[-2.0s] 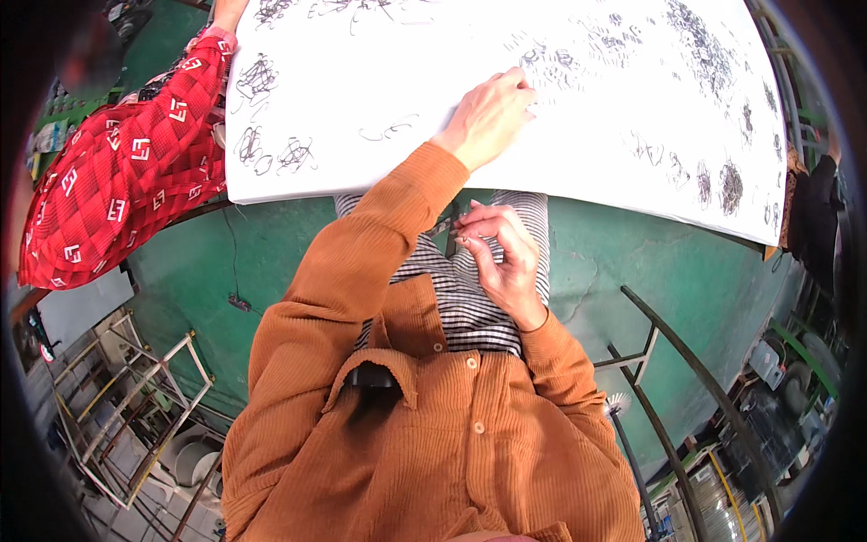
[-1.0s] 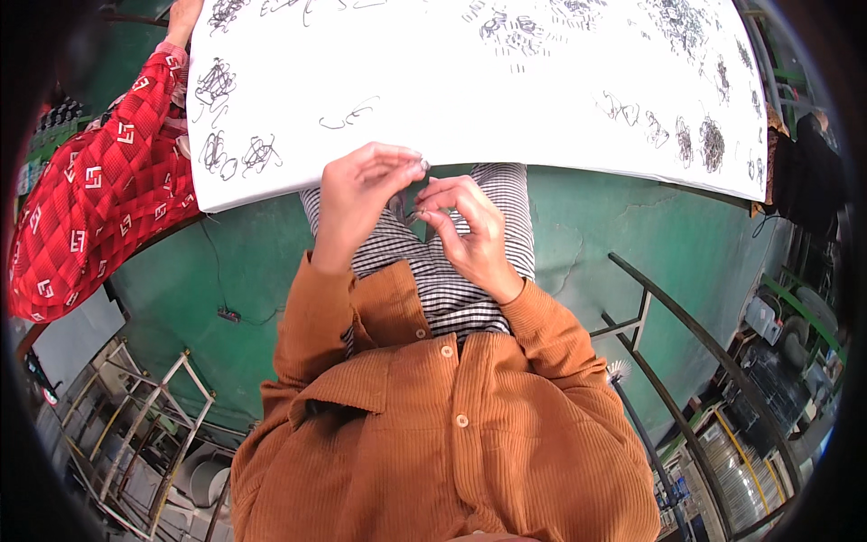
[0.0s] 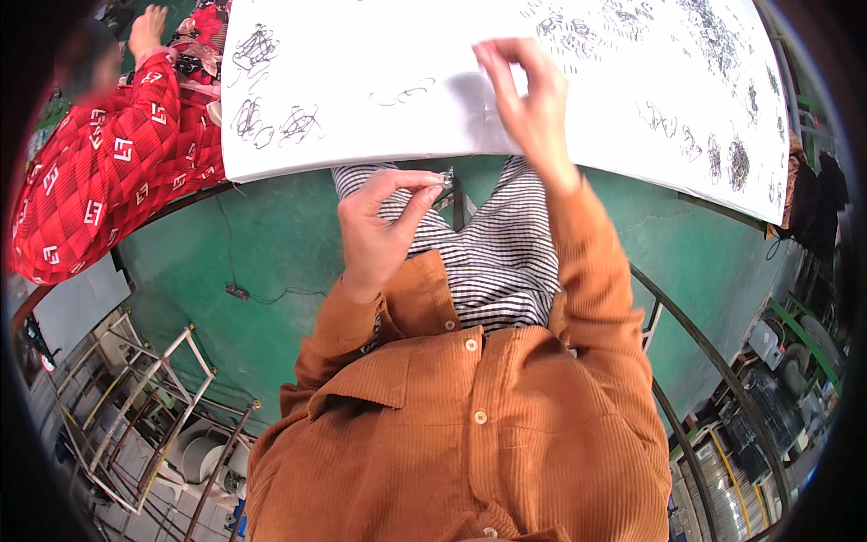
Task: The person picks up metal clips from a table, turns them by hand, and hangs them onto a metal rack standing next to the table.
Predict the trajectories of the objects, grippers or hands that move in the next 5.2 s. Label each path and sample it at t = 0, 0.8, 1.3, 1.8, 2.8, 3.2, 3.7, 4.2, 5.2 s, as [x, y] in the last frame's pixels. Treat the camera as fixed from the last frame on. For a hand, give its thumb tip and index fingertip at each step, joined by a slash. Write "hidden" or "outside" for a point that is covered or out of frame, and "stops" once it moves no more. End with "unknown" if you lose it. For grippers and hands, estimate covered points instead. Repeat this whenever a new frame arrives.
chain of metal clips and wire hooks: [447, 183] [450, 188] [458, 180] [496, 184] [495, 199] [478, 199] [467, 175] [449, 176] [445, 178]
thin wire hook: hidden [472, 181] [459, 167] hidden hidden hidden hidden hidden hidden
small silver metal clip: hidden hidden hidden hidden [497, 115] [465, 148] [470, 153] hidden hidden
left hand: [431, 190]/[432, 179] [435, 195]/[434, 184] [444, 181]/[442, 170] [485, 57]/[496, 47] [493, 117]/[495, 106] [468, 154]/[470, 139] [460, 155]/[458, 143] [438, 183]/[433, 173] [424, 183]/[420, 169]
right hand: [475, 55]/[477, 41] [476, 179]/[474, 177] [459, 168]/[467, 167] [503, 192]/[510, 194] [505, 205]/[513, 208] [488, 189]/[495, 192] [478, 169]/[485, 168] [463, 58]/[462, 50] [471, 158]/[471, 153]

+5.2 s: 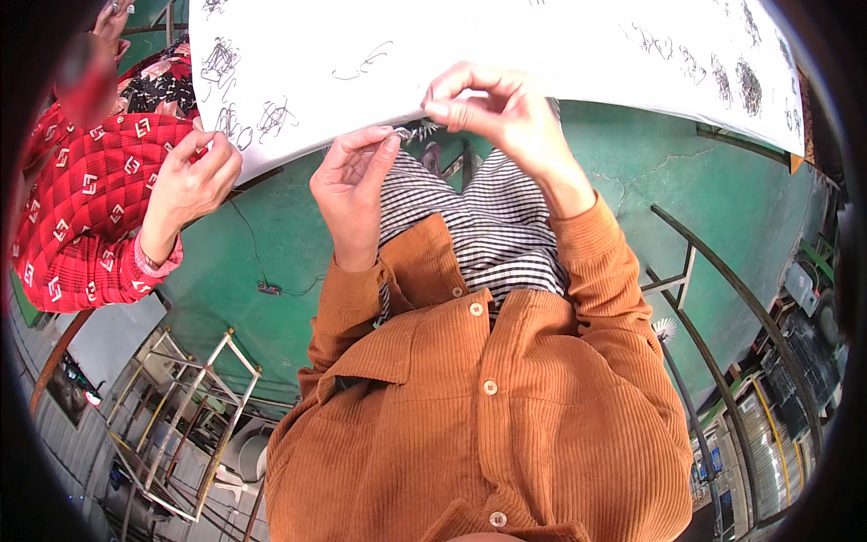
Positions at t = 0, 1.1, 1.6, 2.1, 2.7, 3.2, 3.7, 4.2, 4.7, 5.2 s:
chain of metal clips and wire hooks: [413, 134] [692, 260] [700, 517] [620, 521] [592, 537] [593, 502] [594, 523] [589, 534] hidden hidden
small silver metal clip: hidden [778, 355] outside hidden hidden hidden hidden hidden hidden hidden
thin wire hook: [421, 111] [806, 410] hidden hidden hidden hidden hidden hidden hidden hidden
left hand: [392, 144]/[384, 131] [484, 52]/[505, 40] [604, 101]/[669, 93] [593, 58]/[661, 67] unknown
right hand: [427, 105]/[428, 100] [798, 400]/[800, 392] outside outside outside outside outside outside outside [790, 380]/[800, 374]

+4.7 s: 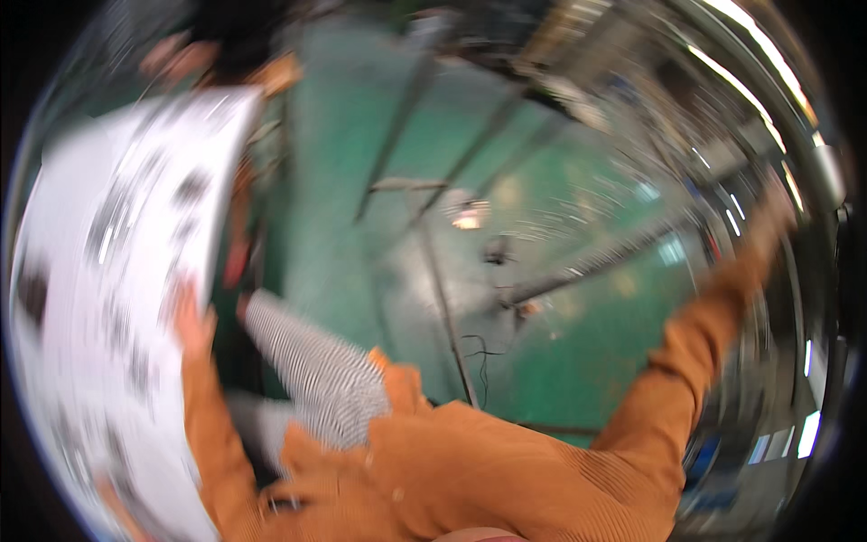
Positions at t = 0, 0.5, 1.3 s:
left hand: [206, 308]/[192, 272] [182, 366]/[148, 345] [185, 458]/[171, 452]
right hand: [742, 171]/[742, 172] [337, 122]/[332, 110] [87, 373]/[82, 372]

